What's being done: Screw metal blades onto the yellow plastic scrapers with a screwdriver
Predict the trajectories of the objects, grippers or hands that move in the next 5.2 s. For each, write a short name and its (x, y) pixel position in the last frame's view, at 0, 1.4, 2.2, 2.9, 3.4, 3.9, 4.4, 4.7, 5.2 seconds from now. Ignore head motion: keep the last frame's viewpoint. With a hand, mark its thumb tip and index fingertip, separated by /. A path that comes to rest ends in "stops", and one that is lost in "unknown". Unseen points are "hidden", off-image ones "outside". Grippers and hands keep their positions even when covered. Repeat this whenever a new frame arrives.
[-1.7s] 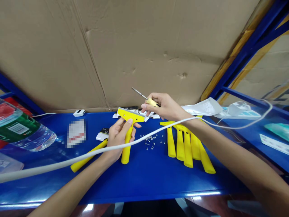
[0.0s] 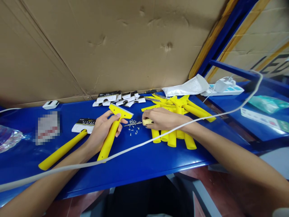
yellow plastic scraper: (113, 130) (109, 128) (109, 131) (102, 124) (103, 123) (112, 135) (112, 138) (111, 137) (116, 136)
yellow and black screwdriver: (144, 122) (133, 107) (125, 103) (126, 124) (128, 123) (125, 92) (122, 103) (123, 100) (133, 110)
left hand: (124, 114)/(121, 115) (119, 111)/(117, 111) (120, 112)/(119, 112) (106, 105)/(105, 103) (110, 106)/(108, 106) (124, 115)/(124, 116) (127, 117)/(128, 115) (125, 116)/(126, 113) (130, 120)/(124, 113)
right hand: (147, 125)/(146, 124) (131, 115)/(133, 115) (122, 115)/(125, 112) (130, 128)/(129, 131) (133, 126)/(132, 128) (116, 105)/(120, 103) (117, 114)/(119, 112) (116, 114)/(119, 107) (127, 119)/(135, 119)

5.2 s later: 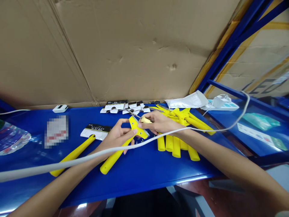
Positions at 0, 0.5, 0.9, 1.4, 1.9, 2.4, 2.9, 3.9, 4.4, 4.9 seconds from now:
yellow plastic scraper: (125, 143) (135, 128) (129, 127) (112, 126) (112, 128) (114, 129) (121, 134) (125, 142) stops
yellow and black screwdriver: (143, 119) (149, 116) (151, 111) (155, 117) (154, 123) (156, 123) (157, 111) (151, 124) (152, 120) (152, 123)
left hand: (140, 129)/(133, 121) (131, 137)/(144, 128) (134, 129)/(135, 118) (120, 114)/(115, 108) (118, 120)/(116, 110) (122, 120)/(117, 112) (131, 124)/(127, 117) (136, 130)/(135, 125) stops
right hand: (137, 127)/(144, 128) (140, 123)/(145, 123) (142, 115)/(145, 119) (149, 120)/(153, 119) (155, 128)/(153, 125) (157, 128)/(158, 128) (150, 116)/(149, 115) (144, 131)/(145, 129) (145, 125)/(146, 124) (146, 127)/(145, 128)

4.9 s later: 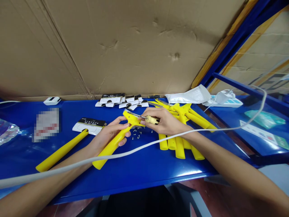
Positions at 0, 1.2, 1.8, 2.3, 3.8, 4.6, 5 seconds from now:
yellow plastic scraper: (120, 137) (121, 141) (118, 138) (114, 132) (117, 135) stops
yellow and black screwdriver: (149, 119) (149, 118) (148, 116) (155, 96) (156, 109) stops
left hand: (130, 124)/(130, 119) (134, 128)/(130, 122) (130, 124)/(127, 118) (123, 118)/(121, 113) (129, 121)/(125, 115) (129, 121)/(123, 116) (127, 120)/(121, 115)
right hand: (142, 123)/(141, 124) (139, 130)/(146, 126) (138, 126)/(141, 122) (159, 104)/(159, 88) (159, 111)/(164, 90) (154, 116)/(166, 98) (154, 118)/(165, 103)

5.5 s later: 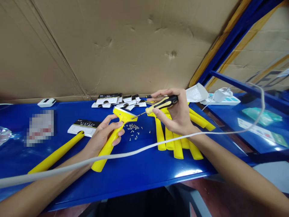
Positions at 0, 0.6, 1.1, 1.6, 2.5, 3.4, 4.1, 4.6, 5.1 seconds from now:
right hand: (152, 113)/(163, 97) (150, 113)/(156, 102) (152, 112)/(157, 95) (151, 113)/(158, 100) (152, 113)/(160, 100) (151, 117)/(157, 101) (151, 117)/(158, 97) (149, 120)/(157, 99) (149, 119)/(157, 98)

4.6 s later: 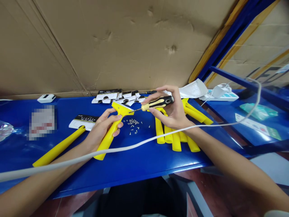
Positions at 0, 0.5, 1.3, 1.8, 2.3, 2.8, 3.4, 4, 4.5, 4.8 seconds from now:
yellow plastic scraper: (112, 129) (112, 129) (112, 130) (109, 125) (107, 124) (106, 123) (108, 128) (108, 131) (109, 131) (110, 126)
yellow and black screwdriver: (149, 105) (149, 106) (150, 105) (166, 97) (149, 120) (145, 112) (124, 97) (126, 96) (128, 96) (129, 68)
left hand: (124, 117)/(117, 111) (123, 116)/(118, 110) (123, 116)/(117, 111) (119, 113)/(112, 105) (117, 111)/(111, 103) (115, 109)/(111, 103) (118, 112)/(115, 108) (121, 113)/(119, 110) (122, 114)/(120, 111) (118, 112)/(116, 109)
right hand: (149, 113)/(156, 92) (148, 112)/(156, 92) (149, 112)/(157, 96) (166, 84)/(171, 79) (150, 130)/(150, 127) (143, 115)/(144, 115) (114, 104)/(112, 104) (117, 105)/(116, 104) (119, 106)/(120, 102) (116, 64)/(109, 55)

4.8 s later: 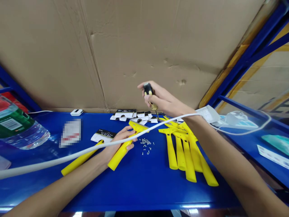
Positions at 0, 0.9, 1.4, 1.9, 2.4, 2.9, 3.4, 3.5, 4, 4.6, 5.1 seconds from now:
yellow plastic scraper: (126, 143) (127, 139) (124, 140) (126, 142) (129, 145) (133, 150) (134, 151) (133, 149) (132, 149) stops
yellow and black screwdriver: (151, 100) (144, 96) (140, 104) (141, 109) (153, 122) (167, 140) (169, 137) (167, 135) (164, 132) (163, 130) (161, 130)
left hand: (136, 131)/(133, 128) (135, 129)/(132, 124) (133, 129)/(131, 125) (136, 129)/(130, 126) (140, 133)/(135, 129) (144, 138)/(138, 133) (144, 139)/(138, 135) (144, 138)/(138, 134) (142, 136)/(137, 132) stops
right hand: (143, 98)/(137, 91) (145, 93)/(146, 85) (140, 101)/(137, 92) (140, 111)/(143, 100) (155, 130)/(154, 118) (168, 147)/(176, 141) (168, 143)/(178, 132) (167, 142)/(172, 134) (166, 137)/(170, 129) (166, 135)/(172, 123) (165, 135)/(169, 126)

